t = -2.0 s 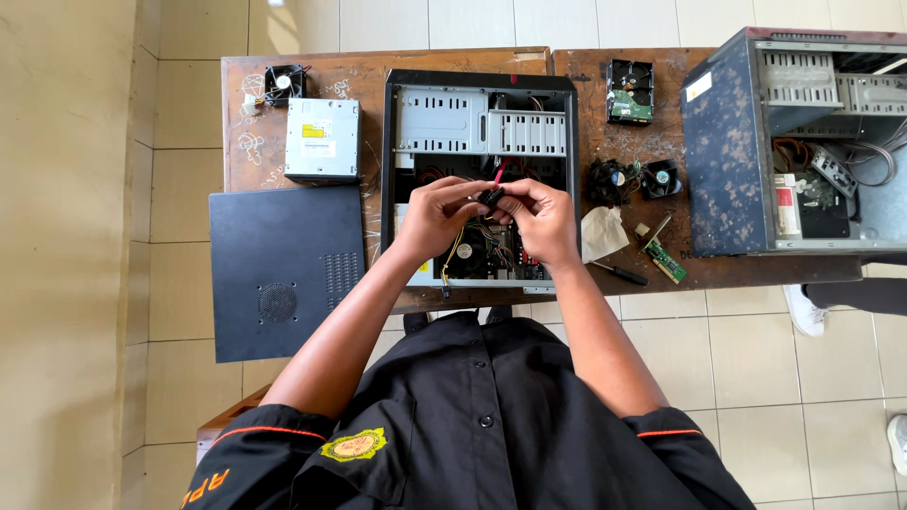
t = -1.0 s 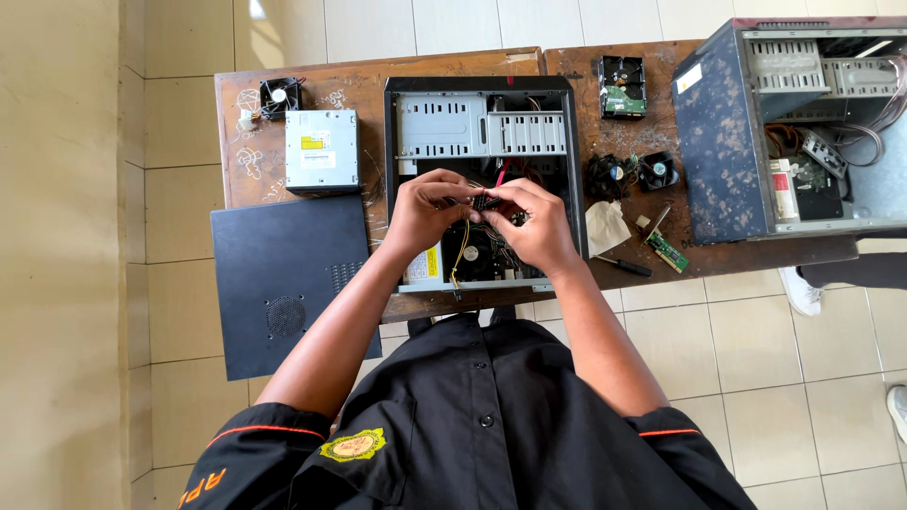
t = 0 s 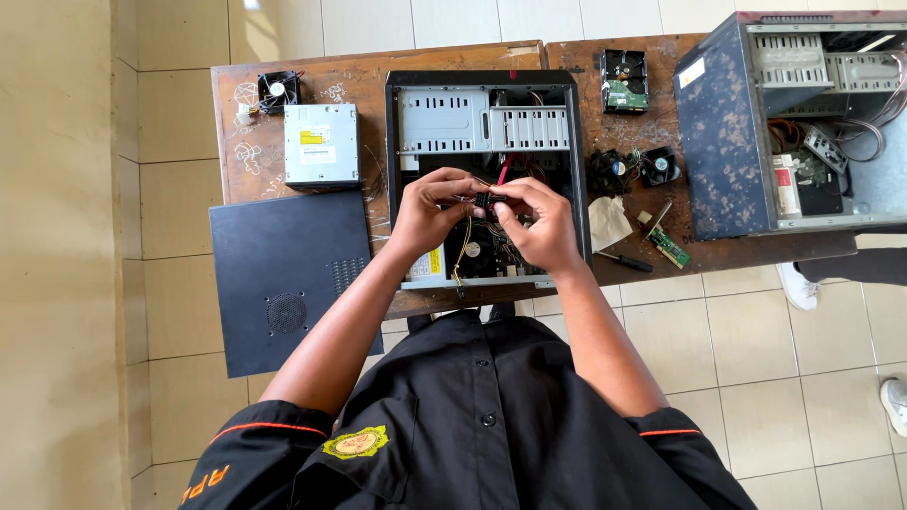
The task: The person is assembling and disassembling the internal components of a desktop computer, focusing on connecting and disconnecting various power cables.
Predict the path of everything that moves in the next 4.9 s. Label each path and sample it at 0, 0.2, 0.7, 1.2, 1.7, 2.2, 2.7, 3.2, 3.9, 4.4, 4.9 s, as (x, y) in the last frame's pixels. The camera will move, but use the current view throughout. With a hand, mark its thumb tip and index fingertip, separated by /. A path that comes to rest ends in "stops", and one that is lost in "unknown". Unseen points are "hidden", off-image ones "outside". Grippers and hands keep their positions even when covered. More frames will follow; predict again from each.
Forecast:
bundle of multicolored power cables with black connectors: (485, 203) (486, 201) (486, 199) (489, 197) (495, 202) (502, 200) (506, 207) (504, 204) (494, 205) stops
left hand: (485, 208)/(481, 186) (485, 208)/(481, 184) (490, 208)/(485, 183) (490, 205)/(486, 181) (499, 212)/(493, 187) (502, 209)/(498, 185) (506, 221)/(501, 196) (501, 217)/(497, 188) (485, 206)/(486, 186) stops
right hand: (497, 203)/(492, 191) (509, 198)/(498, 184) (486, 210)/(499, 198) (493, 209)/(502, 192) (496, 212)/(506, 195) (501, 212)/(511, 194) (503, 219)/(515, 196) (501, 215)/(515, 194) (493, 220)/(509, 198) (493, 216)/(496, 196) (493, 216)/(495, 200)

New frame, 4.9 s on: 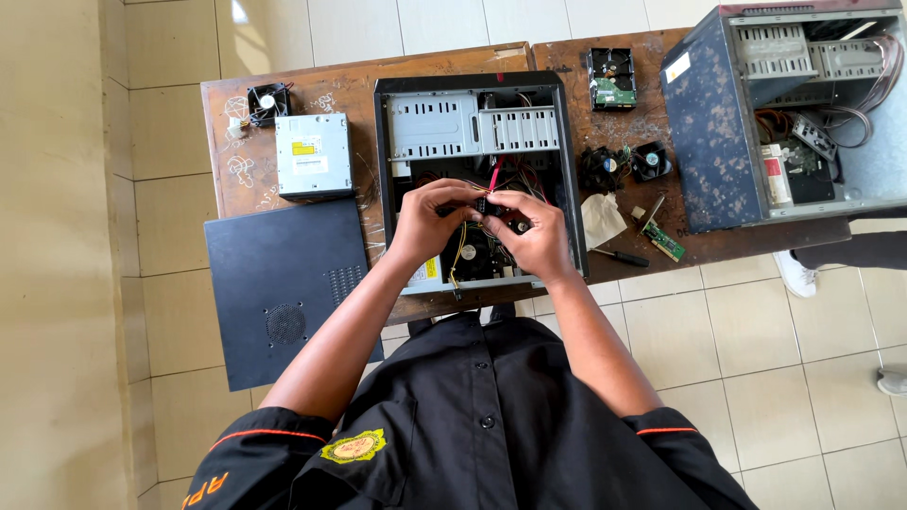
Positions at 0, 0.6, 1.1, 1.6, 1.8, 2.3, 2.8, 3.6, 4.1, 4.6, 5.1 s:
bundle of multicolored power cables with black connectors: (483, 207) (487, 206) (488, 203) (494, 201) (495, 202) (494, 194) (492, 199) (498, 200) (501, 195) (501, 189) (500, 185)
right hand: (485, 218)/(486, 202) (485, 215)/(491, 203) (488, 213)/(490, 197) (495, 218)/(504, 190) (500, 214)/(515, 194) (487, 207)/(496, 185) (491, 206)/(498, 184) (518, 187)/(523, 168) (520, 182)/(525, 171) (523, 188)/(529, 167) (539, 174)/(522, 185)

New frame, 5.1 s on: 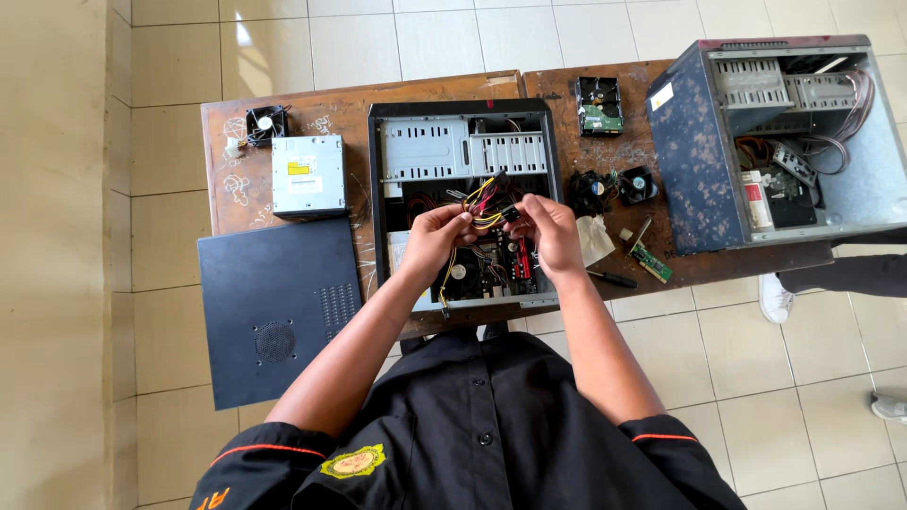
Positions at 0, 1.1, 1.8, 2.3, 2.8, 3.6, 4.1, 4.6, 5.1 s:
bundle of multicolored power cables with black connectors: (489, 207) (485, 213) (486, 215) (484, 220) (473, 226) (478, 224) (474, 223) (477, 216) (481, 216)
left hand: (472, 214)/(477, 208) (470, 217)/(468, 205) (486, 213)/(482, 208) (487, 215)/(487, 215) (465, 198)/(465, 203) (460, 197)/(459, 206) (451, 212)/(453, 211) (447, 212)/(446, 201) (448, 219)/(443, 208)
right hand: (527, 197)/(511, 207) (506, 194)/(508, 187) (495, 253)/(494, 241) (492, 265)/(490, 247) (500, 253)/(496, 242) (512, 246)/(509, 236) (515, 241)/(511, 232) (520, 224)/(517, 214) (531, 215)/(530, 203)

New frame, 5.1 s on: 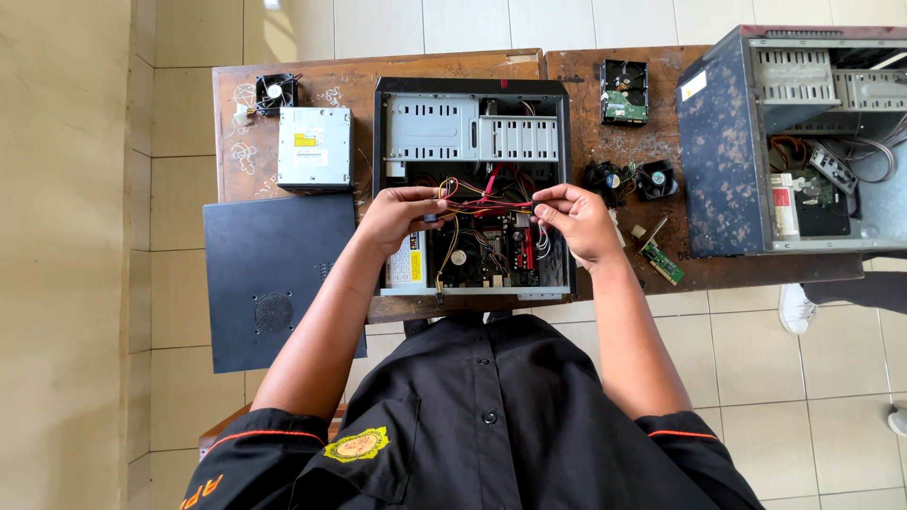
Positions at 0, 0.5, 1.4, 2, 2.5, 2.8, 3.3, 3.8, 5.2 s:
bundle of multicolored power cables with black connectors: (483, 204) (483, 201) (464, 184) (467, 206) (467, 218) (476, 219) (489, 206) (483, 207) (471, 196)
left hand: (448, 205)/(445, 193) (446, 198)/(448, 187) (439, 180)/(443, 163) (453, 263)/(454, 259) (452, 255)/(455, 260) (469, 229)/(478, 219) (475, 204)/(484, 190) (488, 204)/(495, 194) (443, 195)/(445, 194)
right hand: (535, 207)/(535, 194) (531, 205)/(529, 191) (468, 209)/(471, 205) (472, 240)/(473, 238) (452, 283)/(447, 265) (482, 249)/(477, 222) (496, 214)/(497, 205) (483, 219)/(489, 202) (482, 261)/(487, 239)

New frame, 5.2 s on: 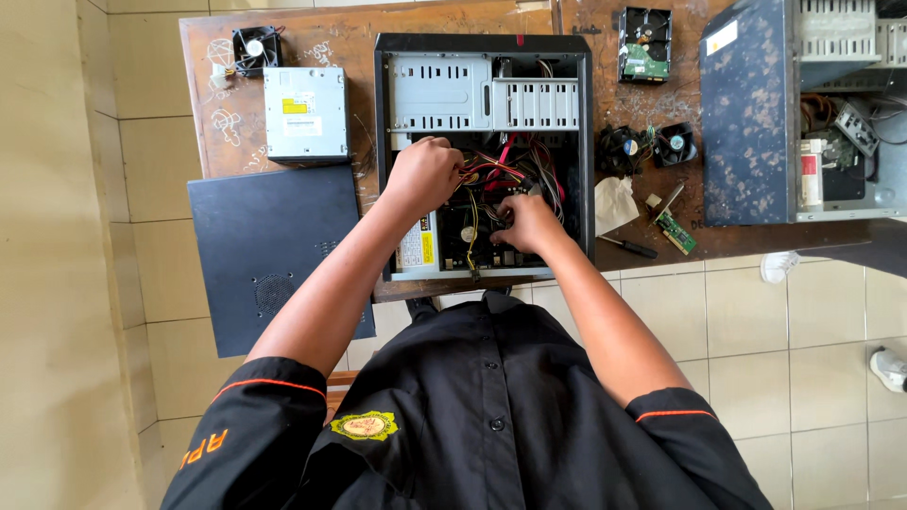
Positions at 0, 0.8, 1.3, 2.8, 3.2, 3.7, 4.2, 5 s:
bundle of multicolored power cables with black connectors: (485, 170) (494, 184) (498, 185) (509, 179) (493, 182) (487, 187) stops
left hand: (455, 169)/(457, 168) (495, 238)/(493, 239) (499, 213)/(508, 209) (523, 202)/(526, 195) (528, 223)/(529, 223) (496, 240)/(492, 241) (495, 246)/(493, 248) (499, 222)/(497, 232)
right hand: (496, 239)/(501, 215) (529, 218)/(523, 214) (516, 215)/(510, 205) (540, 200)/(533, 193) (576, 206)/(573, 197) (519, 255)/(522, 254) (519, 249)/(516, 248) (515, 248)/(513, 247)

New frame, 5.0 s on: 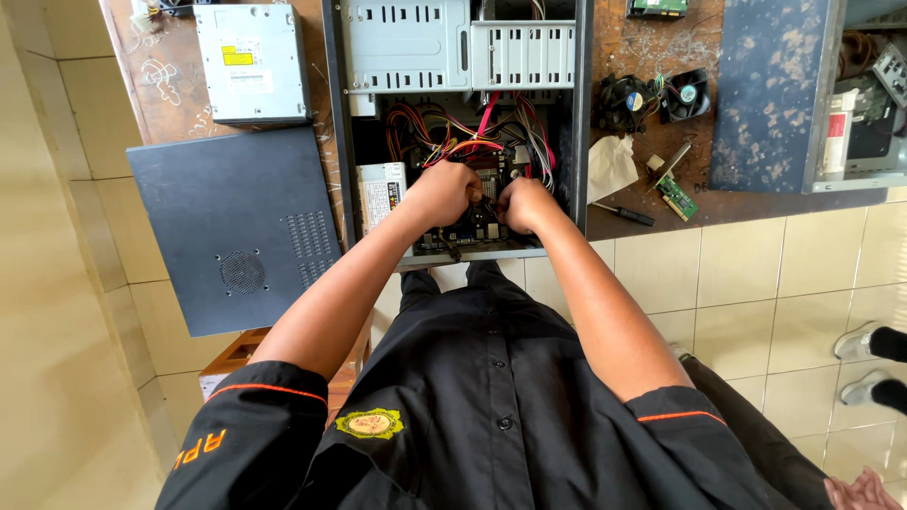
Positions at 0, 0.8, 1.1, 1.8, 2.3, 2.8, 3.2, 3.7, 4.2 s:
left hand: (479, 192)/(478, 202) (487, 201)/(487, 201) (503, 183)/(505, 181) (510, 193)/(503, 191) (509, 196)/(501, 198) (511, 197)/(504, 196) (510, 194)/(502, 198) (514, 195)/(508, 199) (509, 205)/(505, 209)
right hand: (499, 216)/(497, 215) (567, 169)/(545, 159) (608, 175)/(595, 166) (586, 204)/(588, 192) (583, 205)/(588, 195) (580, 206)/(586, 196) (580, 206)/(586, 195) (577, 206)/(583, 195) (576, 197)/(576, 186)

